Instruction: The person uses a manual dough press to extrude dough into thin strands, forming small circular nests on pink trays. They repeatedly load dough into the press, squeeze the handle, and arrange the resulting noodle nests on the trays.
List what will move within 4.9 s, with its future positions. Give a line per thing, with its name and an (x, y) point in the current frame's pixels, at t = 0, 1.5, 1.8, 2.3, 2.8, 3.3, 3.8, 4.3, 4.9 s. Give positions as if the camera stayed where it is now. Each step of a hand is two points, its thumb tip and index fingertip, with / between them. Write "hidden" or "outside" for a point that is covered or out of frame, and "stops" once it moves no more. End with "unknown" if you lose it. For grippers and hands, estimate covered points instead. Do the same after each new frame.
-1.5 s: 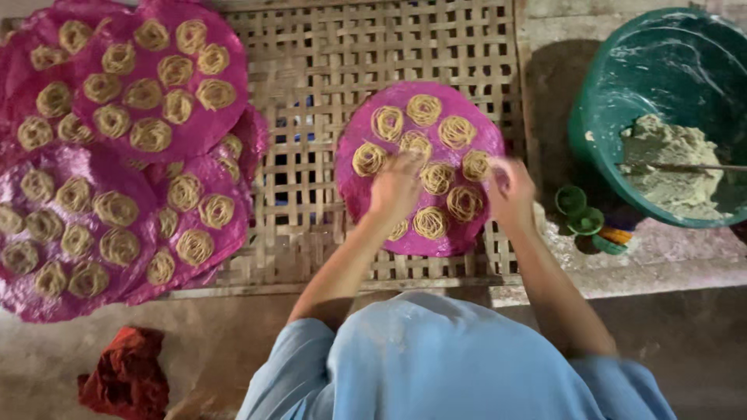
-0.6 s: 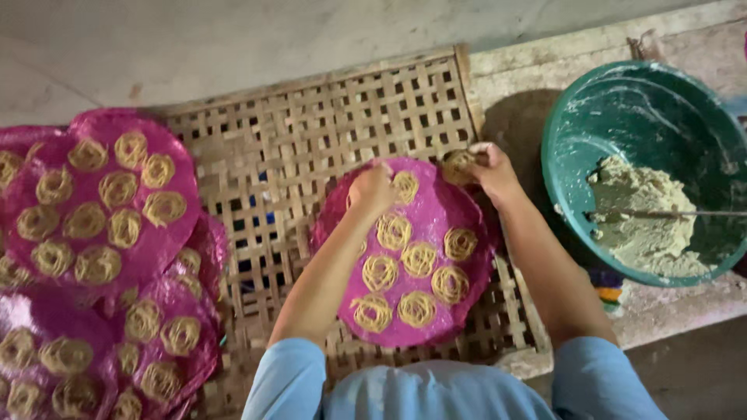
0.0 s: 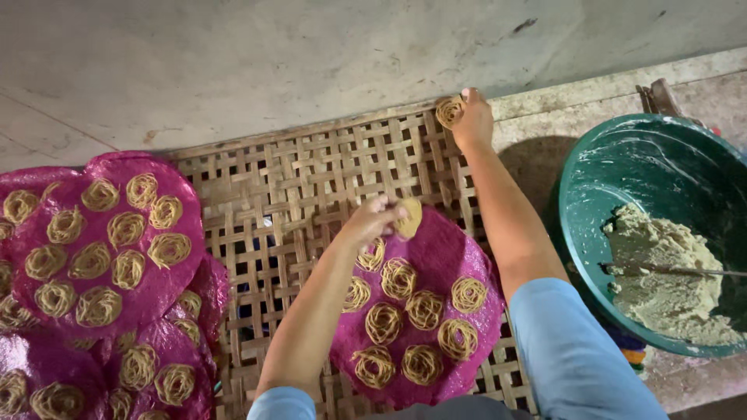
yellow noodle nest: (407, 217) (458, 139) stops
yellow noodle nest: (370, 253) (437, 207) (457, 165) (461, 163) stops
yellow noodle nest: (398, 278) (398, 278) (398, 278) (398, 278) (442, 275) (467, 186) stops
yellow noodle nest: (468, 294) (468, 294) (468, 294) (468, 294) (468, 294) (468, 294) (468, 294) (501, 309) (477, 212)
left hand: (411, 207)/(413, 199) (422, 230)/(411, 219) (394, 270)/(389, 255) (389, 283)/(381, 265) (453, 281)/(441, 265) (399, 285)/(396, 269) (448, 294)/(441, 272) (514, 323)/(500, 279) (411, 305)/(410, 288)
right hand: (454, 103)/(464, 82) (456, 189)/(441, 187) (471, 138)/(464, 141) (466, 154)/(480, 132) (454, 260)/(443, 257) (480, 176)/(471, 169) (484, 205)/(495, 186) (505, 293)/(488, 281) (479, 204)/(484, 187)

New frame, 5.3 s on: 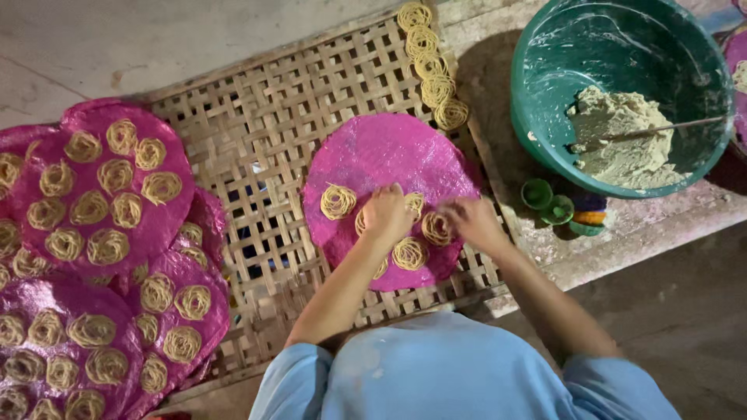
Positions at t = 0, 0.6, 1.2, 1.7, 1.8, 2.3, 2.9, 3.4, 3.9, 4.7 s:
yellow noodle nest: (410, 207) (476, 189) (457, 131) stops
yellow noodle nest: (439, 226) (439, 226) (439, 226) (422, 218) (445, 233) (440, 220) (474, 174) (468, 165) stops
yellow noodle nest: (410, 253) (410, 253) (410, 253) (410, 253) (410, 253) (410, 253) (394, 248) (404, 213) (472, 191) (477, 190)
yellow noodle nest: (365, 223) (365, 223) (365, 223) (365, 223) (365, 223) (365, 223) (365, 223) (365, 223) (350, 227) (445, 234)
left hand: (406, 208)/(395, 183) (320, 164)/(298, 151) (326, 182)/(310, 167) (423, 220)/(416, 199) (445, 230)/(434, 209) (393, 250)/(394, 227) (411, 241)/(400, 234) (418, 211)/(417, 206) (342, 225)/(343, 198) (390, 257)/(381, 231)
right hand: (439, 209)/(439, 201) (467, 180)/(468, 183) (458, 125)/(463, 109) (436, 212)/(429, 208) (450, 211)/(431, 208) (441, 217)/(445, 202) (478, 160)/(473, 154) (466, 163)/(481, 145) (473, 187)/(477, 171) (468, 219)/(445, 227)

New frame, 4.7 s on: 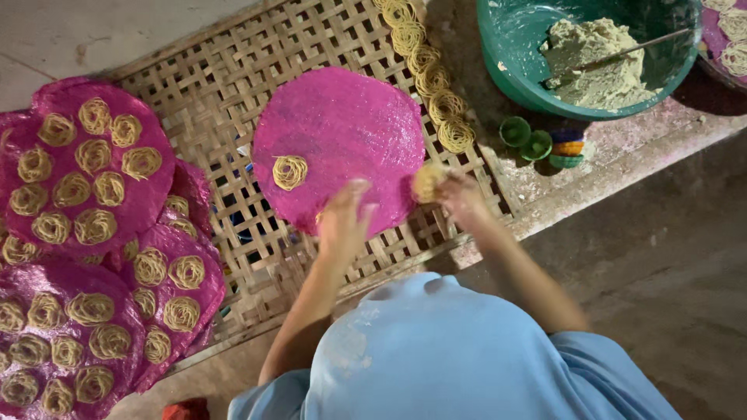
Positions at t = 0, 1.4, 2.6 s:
yellow noodle nest: (428, 182) (466, 160) (466, 160)
yellow noodle nest: (326, 219) (478, 189) (473, 179)
yellow noodle nest: (289, 171) (294, 173) (482, 198)
left hand: (375, 208)/(364, 184) (287, 170)/(283, 167) (328, 182)/(332, 179)
right hand: (451, 167)/(429, 179) (488, 183)/(499, 164) (478, 194)/(492, 175)

